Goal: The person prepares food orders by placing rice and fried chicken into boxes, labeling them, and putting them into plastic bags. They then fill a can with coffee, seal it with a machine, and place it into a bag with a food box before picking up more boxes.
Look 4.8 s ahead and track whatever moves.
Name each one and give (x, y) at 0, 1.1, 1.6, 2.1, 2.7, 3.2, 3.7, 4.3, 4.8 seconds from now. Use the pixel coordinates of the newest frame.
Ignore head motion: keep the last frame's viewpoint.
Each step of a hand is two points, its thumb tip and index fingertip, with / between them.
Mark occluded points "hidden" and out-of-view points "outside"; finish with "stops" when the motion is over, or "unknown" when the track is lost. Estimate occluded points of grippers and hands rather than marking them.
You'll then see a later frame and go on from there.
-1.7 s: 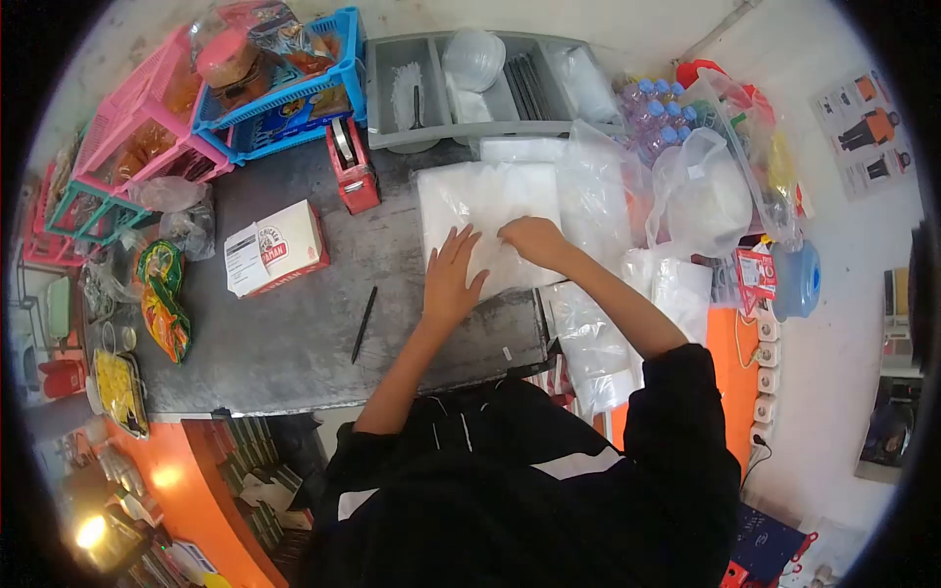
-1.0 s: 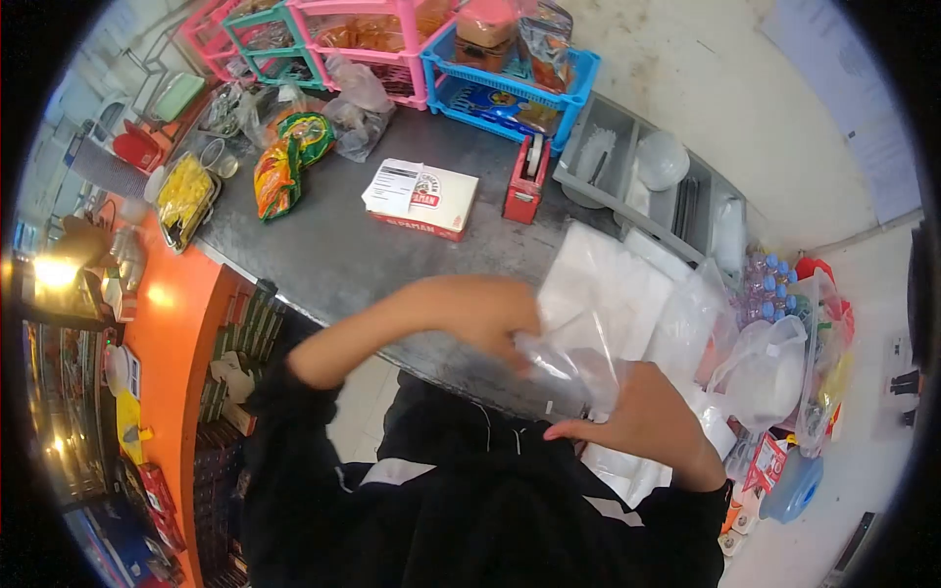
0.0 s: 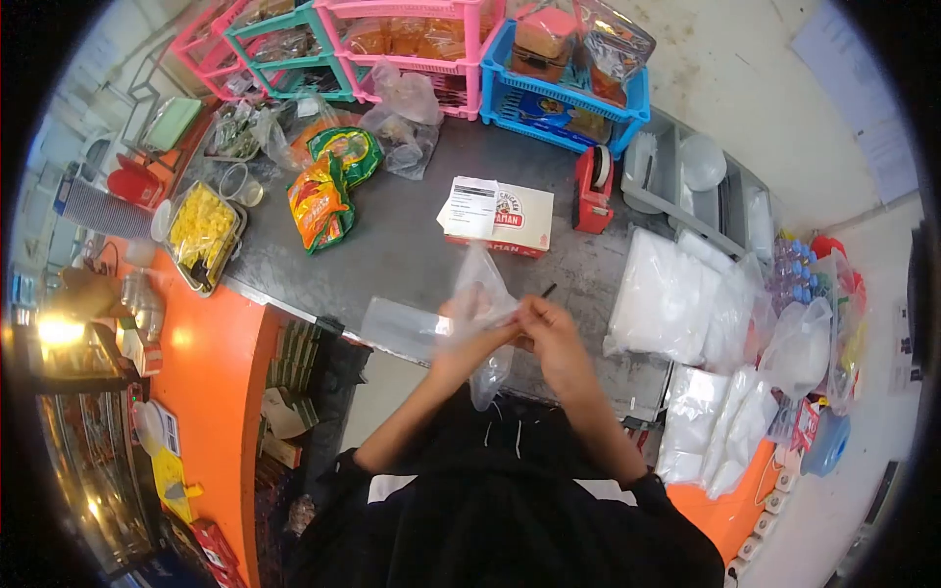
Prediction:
clear plastic carrier bag: (468, 320) (567, 324) (539, 313) (568, 328) (585, 321) (527, 337) (508, 346) (567, 356) (689, 403)
closed red and white food box with receipt: (497, 216) (497, 216) (497, 216) (497, 216) (497, 216) (497, 216) (490, 214) (556, 356) (683, 410)
small clear plastic packet: hidden hidden hidden (727, 192) (719, 192) (523, 344) (511, 342) hidden hidden
left hand: (502, 323)/(486, 323) (528, 333)/(527, 324) (545, 364)/(548, 332) (549, 355)/(544, 315) (518, 375)/(512, 346) (478, 363)/(462, 319) (460, 367)/(438, 319) (491, 379)/(486, 331) unknown
right hand: (530, 302)/(520, 308) (569, 338)/(593, 315) (554, 363)/(579, 326) (692, 218)/(689, 218) (733, 185)/(733, 187) (543, 340)/(534, 332) (503, 260)/(480, 188) (544, 368)/(554, 326) unknown

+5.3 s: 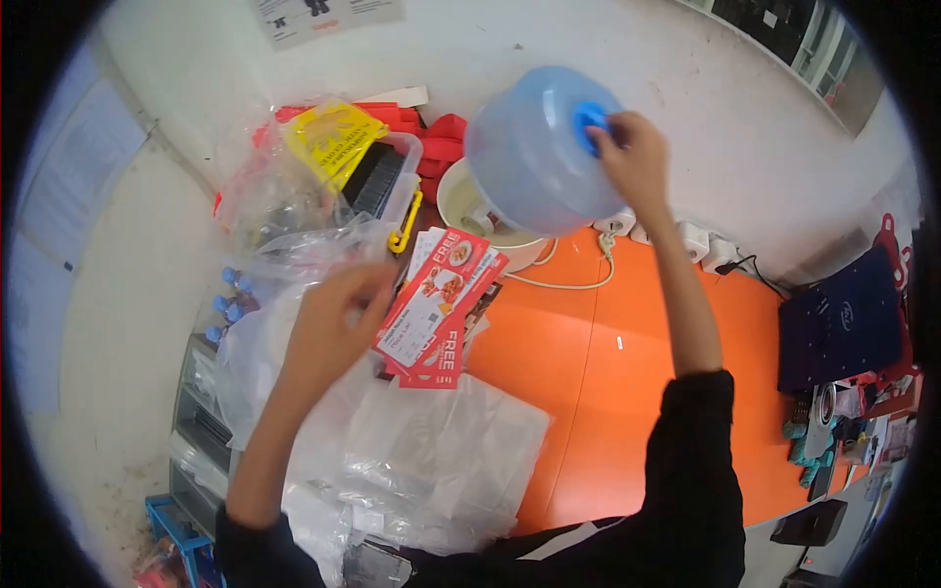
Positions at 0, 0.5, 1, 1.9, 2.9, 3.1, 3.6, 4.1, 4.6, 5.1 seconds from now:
translucent blue domed lid: (547, 150) (645, 337) (646, 333) (646, 341) stops
coffee can with brown label: hidden (493, 215) (491, 155) (500, 174) (522, 191) (547, 286) (595, 527) (600, 511) (597, 508) (592, 512)
left hand: (381, 298)/(387, 275) (475, 214)/(512, 187) (486, 149)/(475, 159) (477, 230)/(450, 152) (362, 568)/(357, 556) (425, 559)/(414, 535) (595, 556)/(601, 485) (606, 548)/(605, 472) (609, 539)/(599, 468) (595, 553)/(596, 473)
right hand: (591, 133)/(605, 126) (680, 320)/(688, 317) (665, 319)/(677, 300) (511, 204)/(488, 123) (512, 198)/(534, 165) (537, 316)/(569, 234) (591, 546)/(620, 492) (595, 535)/(618, 480) (605, 529)/(617, 473) (595, 538)/(610, 481)

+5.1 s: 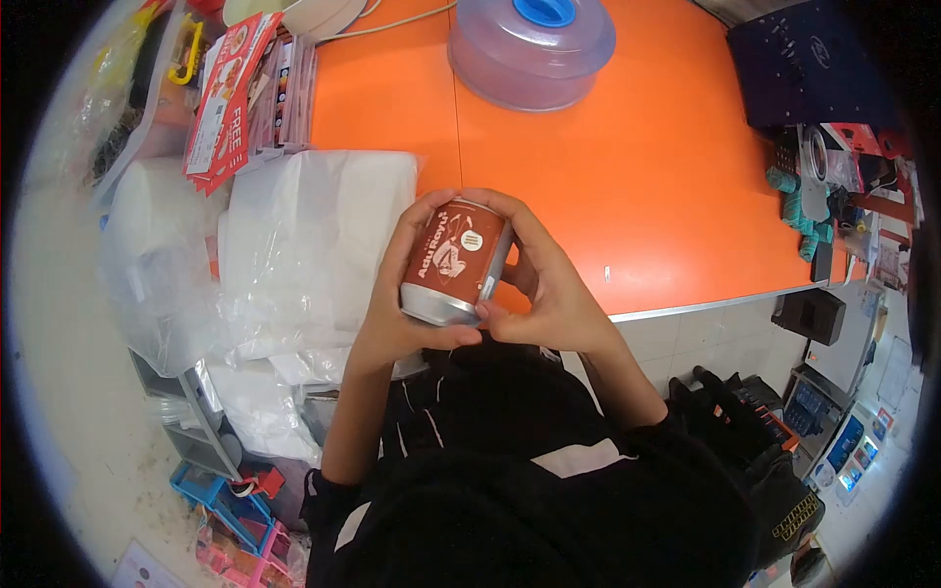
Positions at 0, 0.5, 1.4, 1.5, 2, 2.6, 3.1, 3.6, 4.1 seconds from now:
clear plastic carrier bag: (332, 513) (332, 513) (332, 513) (332, 513) (332, 513) (332, 513) (332, 513) (365, 490) (352, 496)
coffee can with brown label: (456, 262) (449, 265) (448, 258) (451, 263) (457, 280) (420, 379) (486, 186) (363, 552) (355, 550)
left hand: (481, 337)/(447, 195) (468, 322)/(434, 194) (498, 300)/(431, 207) (498, 304)/(432, 209) (498, 316)/(426, 232) (464, 429)/(393, 323) outside/(271, 558) (370, 546)/(355, 544) (373, 557)/(347, 556)
right hand: (480, 310)/(472, 200) (496, 287)/(483, 193) (505, 290)/(503, 284) (507, 289)/(506, 284) (508, 302)/(515, 289) (581, 168)/(580, 141) (477, 240)/(457, 160) (382, 564)/(335, 539) (369, 541)/(340, 543)

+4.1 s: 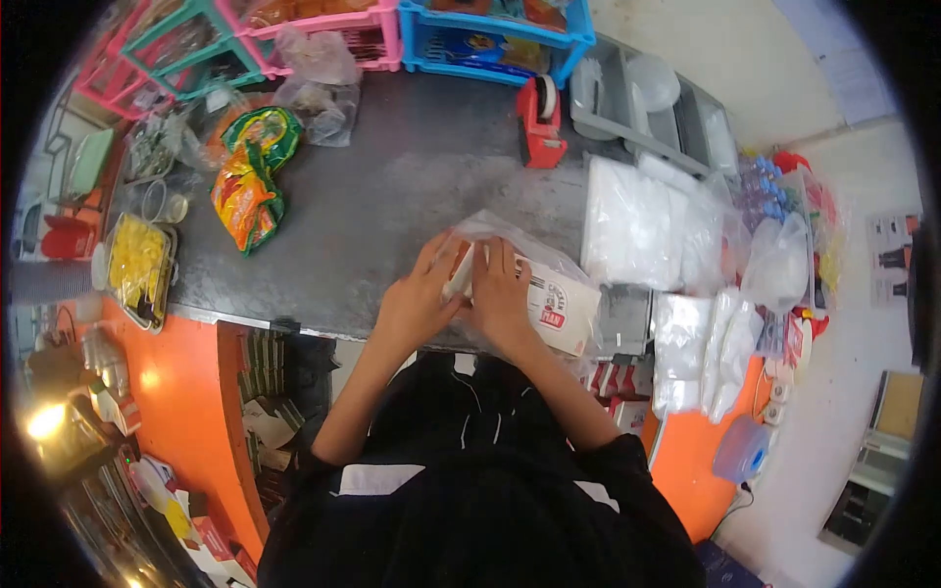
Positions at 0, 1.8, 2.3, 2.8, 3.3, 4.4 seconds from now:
clear plastic carrier bag: (522, 287) (532, 349) (518, 351) (512, 301) (282, 299) (384, 282)
closed red and white food box with receipt: (544, 301) (547, 315) (554, 314) (570, 317) (311, 282) (398, 269)
coffee can with brown label: (462, 270) (483, 299) (436, 305) (395, 310) (361, 314) (340, 285)
left hand: (453, 307)/(460, 251) (540, 337)/(556, 317) (530, 334)/(576, 281) (562, 316)/(574, 293) (291, 289)/(283, 284) (382, 259)/(385, 248)
right hand: (468, 299)/(485, 247) (514, 334)/(520, 294) (527, 345)/(519, 328) (540, 274)/(528, 259) (374, 354)/(366, 276) (598, 64)/(595, 66)

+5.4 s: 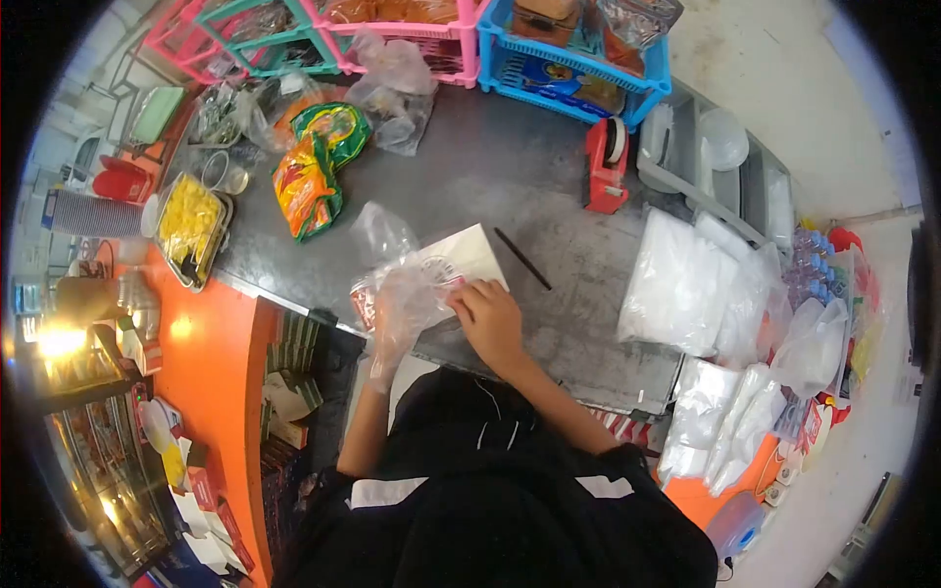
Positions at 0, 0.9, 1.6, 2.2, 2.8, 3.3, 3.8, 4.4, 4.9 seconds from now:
clear plastic carrier bag: (409, 287) (386, 293) (399, 298) (439, 294) (446, 366) (648, 573) (708, 575) (761, 553) (757, 554)
closed red and white food box with receipt: (456, 270) (452, 269) (455, 269) (426, 266) (490, 336) (657, 583) (717, 568) (763, 559) (758, 562)
coffee can with brown label: (368, 301) (364, 303) (366, 305) (365, 306) hidden hidden (740, 538) (792, 518) (789, 521)
thin white cable tie: (448, 294) (419, 280) (420, 285) hidden hidden hidden hidden hidden hidden
left hand: (418, 293)/(424, 283) (416, 285)/(414, 282) (426, 298)/(421, 285) (423, 300)/(423, 275) (426, 397)/(426, 379) (630, 502)/(637, 491) (695, 562)/(696, 559) (741, 533)/(738, 532) (741, 530)/(739, 530)
right hand: (459, 305)/(460, 301) (431, 271)/(429, 276) (425, 278)/(426, 284) (461, 282)/(464, 274) (452, 391)/(465, 345) (642, 572)/(656, 568) (713, 587)/(716, 585) (764, 581)/(774, 579) (760, 584)/(769, 578)

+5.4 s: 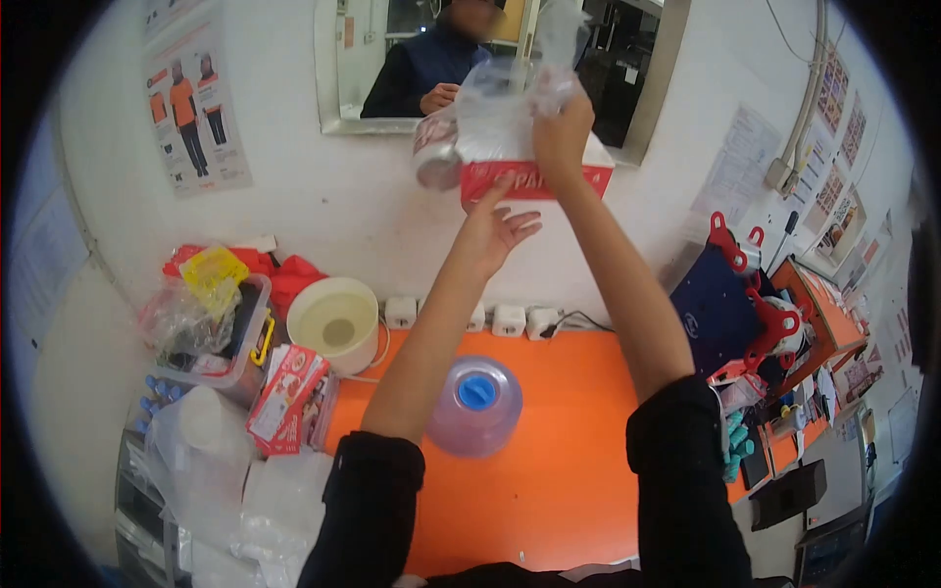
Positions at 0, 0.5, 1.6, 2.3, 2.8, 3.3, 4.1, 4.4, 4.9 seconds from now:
clear plastic carrier bag: (512, 118) (501, 92) hidden hidden hidden hidden hidden hidden hidden
closed red and white food box with receipt: (532, 162) (525, 121) hidden hidden hidden hidden hidden hidden hidden
coffee can with brown label: (437, 150) (456, 114) hidden hidden hidden hidden hidden hidden hidden
left hand: (502, 193)/(507, 186) (378, 454)/(369, 433) unknown
right hand: (541, 100)/(540, 87) (518, 91)/(524, 81) outside unknown

